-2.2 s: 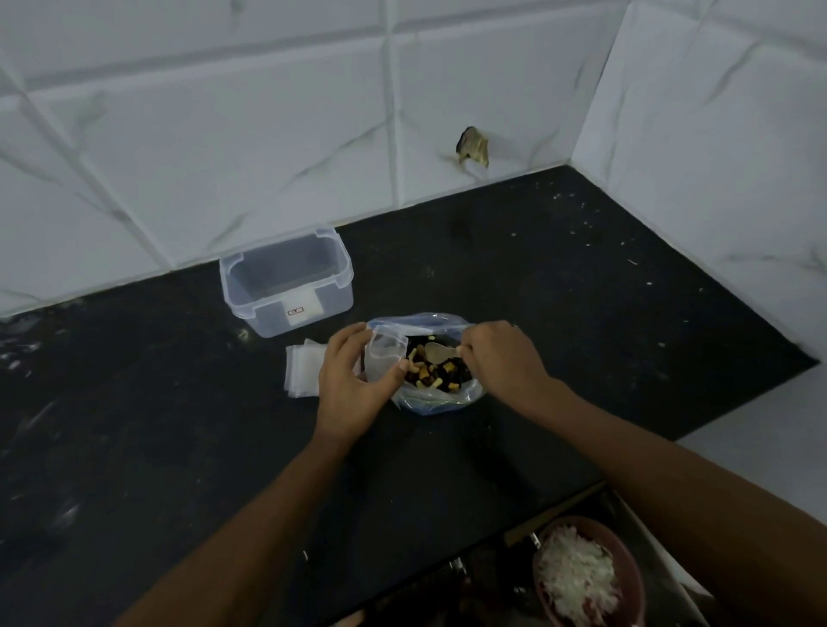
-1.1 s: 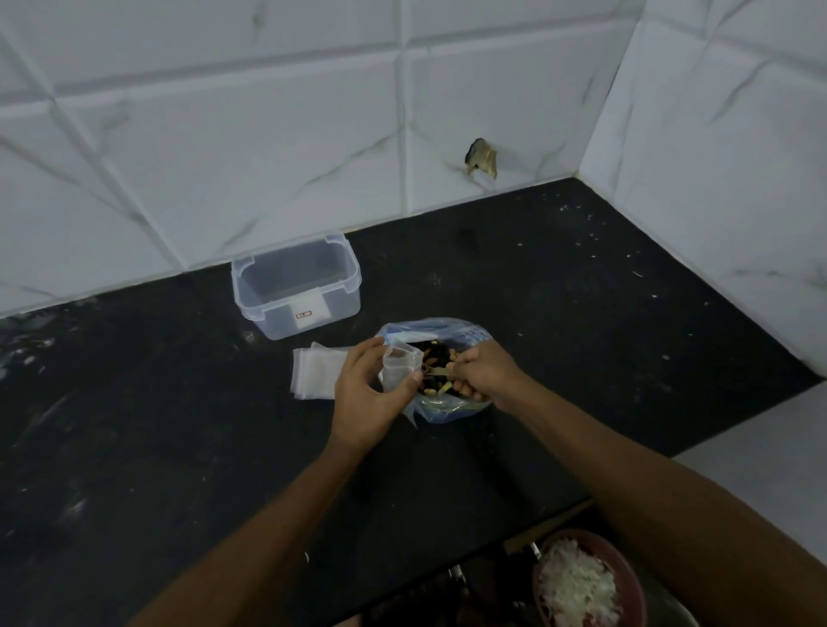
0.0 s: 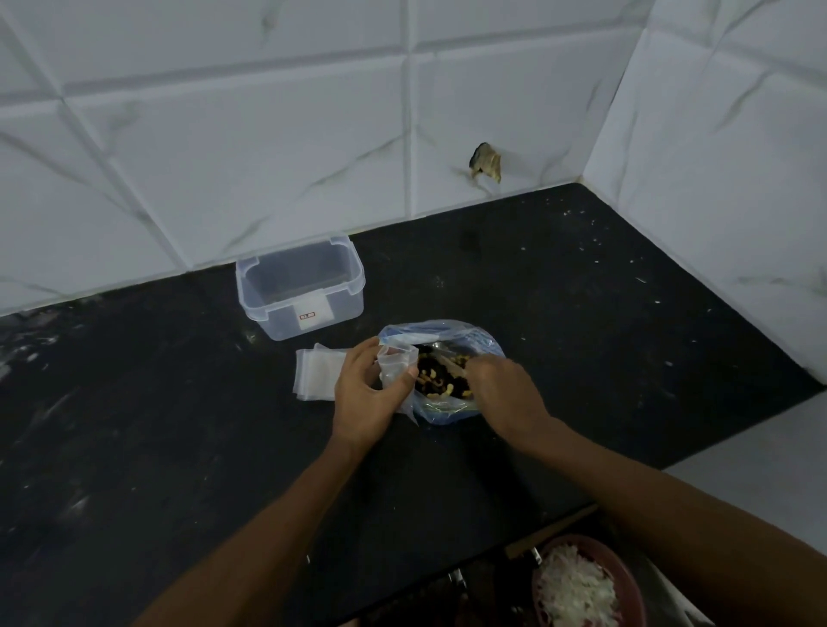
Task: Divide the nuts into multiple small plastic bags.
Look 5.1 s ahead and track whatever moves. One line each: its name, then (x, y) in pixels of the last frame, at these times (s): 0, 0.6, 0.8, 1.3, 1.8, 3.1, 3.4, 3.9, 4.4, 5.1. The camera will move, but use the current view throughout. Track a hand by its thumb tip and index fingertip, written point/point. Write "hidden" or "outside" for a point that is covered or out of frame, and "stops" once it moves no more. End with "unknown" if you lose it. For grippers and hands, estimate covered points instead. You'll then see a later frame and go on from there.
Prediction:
wooden spoon: (455, 368) (465, 367) (469, 361) (486, 335) (462, 330) (443, 358) (440, 372) (470, 364) (469, 317) (466, 302)
small clear zip bag: (397, 366) (398, 363) (394, 359) (409, 355) (422, 343) (393, 347) (391, 348) (394, 351) (420, 345) (413, 339)
left hand: (416, 367)/(401, 335) (420, 365)/(405, 331) (415, 361)/(398, 335) (429, 366)/(395, 324) (445, 348)/(410, 327) (410, 355)/(393, 331) (409, 352)/(392, 331) (412, 359)/(391, 332) (439, 354)/(410, 329) (435, 346)/(407, 326)
right hand: (467, 375)/(466, 371) (477, 362)/(473, 374) (485, 360)/(479, 369) (512, 332)/(505, 344) (470, 326)/(477, 338) (454, 365)/(451, 358) (448, 364)/(451, 380) (488, 361)/(484, 373) (493, 307)/(489, 323) (484, 318)/(487, 324)

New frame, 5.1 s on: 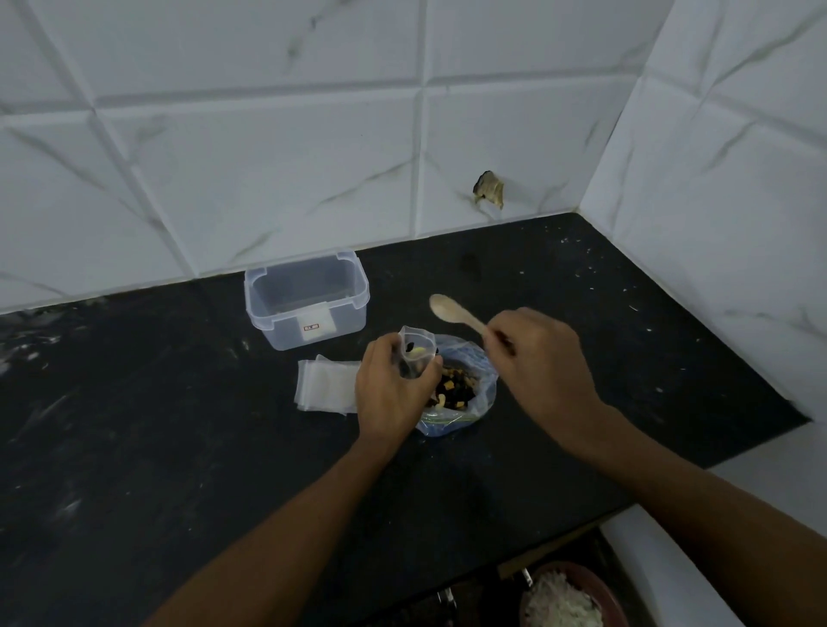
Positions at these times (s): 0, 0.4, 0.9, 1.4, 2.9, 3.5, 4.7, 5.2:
wooden spoon: (470, 321) (460, 388) stops
left hand: (438, 362)/(410, 341) (425, 355)/(398, 334) (430, 356)/(401, 332) (380, 336)/(394, 337) (399, 341)/(406, 333) (411, 340)/(414, 337) (401, 339)/(406, 335) (404, 341)/(410, 339)
right hand: (487, 336)/(489, 342) (472, 382)/(476, 388) (418, 347)/(414, 348) (430, 338)/(425, 340) (432, 337)/(427, 338) (428, 334)/(423, 335) (428, 335)/(422, 337) (423, 339)/(420, 339)

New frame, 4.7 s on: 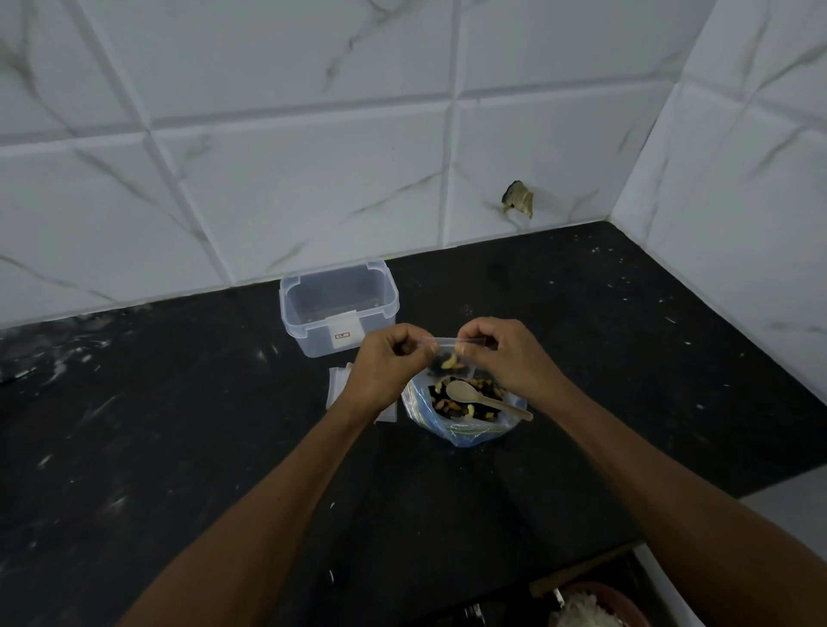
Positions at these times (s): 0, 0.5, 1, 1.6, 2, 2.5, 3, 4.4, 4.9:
small clear zip bag: (448, 361) (450, 367) (451, 371) (446, 375) (437, 372) (435, 379) (431, 387) (275, 452) (275, 481)
left hand: (432, 349)/(437, 345) (435, 352)/(442, 349) (429, 347)/(436, 348) (431, 344)/(437, 347) (427, 340)/(433, 344) (428, 342)/(434, 345) (418, 354)/(422, 357) (291, 426)/(298, 425) (309, 435)/(307, 438)
right hand: (459, 346)/(454, 348) (454, 349)/(452, 350) (452, 352)/(446, 349) (454, 348)/(447, 351) (456, 348)/(452, 348) (457, 347)/(452, 348) (452, 354)/(448, 360) (349, 470)/(345, 470) (363, 454)/(367, 457)

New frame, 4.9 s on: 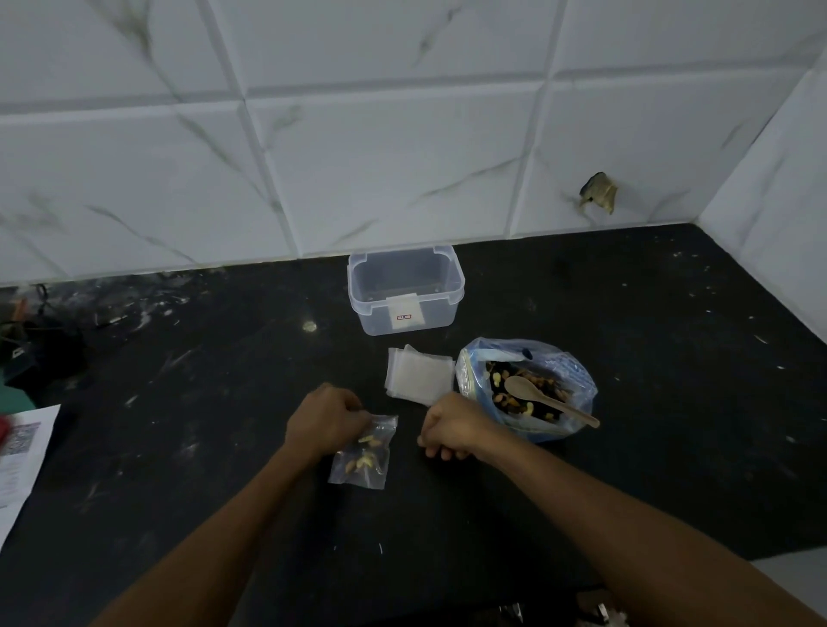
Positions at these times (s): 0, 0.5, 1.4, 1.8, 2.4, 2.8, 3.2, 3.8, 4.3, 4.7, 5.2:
small clear zip bag: (366, 452) (405, 459) stops
small clear zip bag: hidden (421, 380) (433, 367) (456, 365) (484, 366) (491, 366) (488, 364) (496, 347) (504, 372) stops
left hand: (366, 410)/(364, 413) (398, 369)/(392, 368) (421, 362)/(420, 365) (466, 358)/(457, 367) (509, 410)/(501, 310) (509, 410)/(500, 323) (499, 396)/(490, 331) (513, 347)/(501, 363) (500, 357)/(491, 375) (517, 424)/(515, 336) (538, 410)/(523, 337)
right hand: (419, 436)/(422, 440) (452, 404)/(448, 408) (442, 362)/(436, 357) (471, 345)/(456, 350) (490, 360)/(483, 352) (502, 362)/(500, 342) (507, 373)/(481, 361) (507, 356)/(500, 364) (516, 373)/(521, 380) (517, 381)/(509, 381) (517, 375)/(510, 383)

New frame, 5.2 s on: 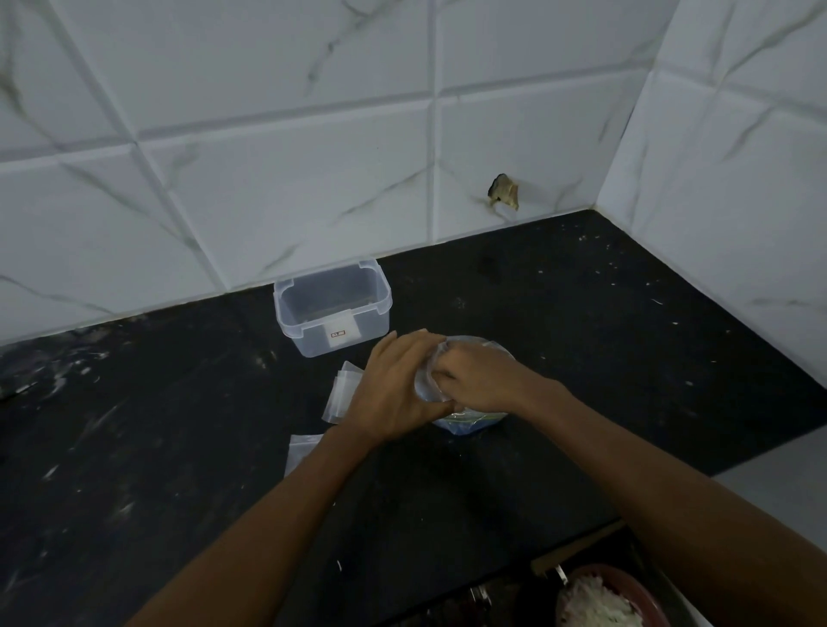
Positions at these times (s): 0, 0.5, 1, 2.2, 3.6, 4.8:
left hand: (461, 398)/(441, 333) (451, 382)/(425, 338) (454, 378)/(428, 335) (440, 394)/(411, 341) (447, 400)/(427, 360) (449, 405)/(428, 366)
right hand: (439, 369)/(437, 379) (408, 364)/(413, 386) (422, 336)/(407, 360) (489, 374)/(491, 378) (483, 407)/(473, 401) (479, 383)/(478, 401)

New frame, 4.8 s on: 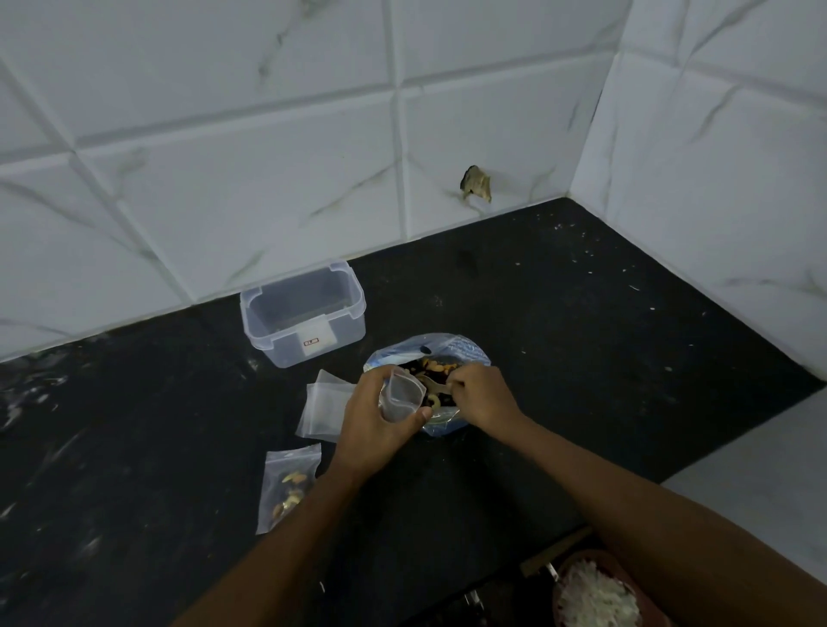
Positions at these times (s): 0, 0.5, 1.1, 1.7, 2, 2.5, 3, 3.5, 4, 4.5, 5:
wooden spoon: (443, 387) (442, 387) (458, 367) (431, 352) (426, 355) (456, 375) (441, 388) (450, 355) (406, 363) (454, 361) (435, 388)
small clear zip bag: (401, 396) (393, 393) (388, 387) (403, 372) (405, 368) (384, 377) (385, 381) (380, 384) (385, 378) (370, 383) (382, 387)
left hand: (428, 410)/(404, 370) (419, 405)/(398, 368) (414, 398)/(376, 355) (427, 370)/(388, 352) (431, 364)/(390, 347) (414, 378)/(381, 356) (412, 382)/(385, 361) (408, 389)/(371, 359) (412, 381)/(374, 354) (399, 383)/(364, 362) (410, 391)/(379, 366)
right hand: (459, 384)/(458, 403) (455, 386)/(446, 389) (482, 365)/(468, 368) (455, 354)/(442, 351) (464, 380)/(447, 364) (470, 372)/(472, 382) (447, 385)/(439, 388) (473, 354)/(459, 358) (439, 390)/(428, 379) (471, 354)/(475, 368) (442, 378)/(436, 393)

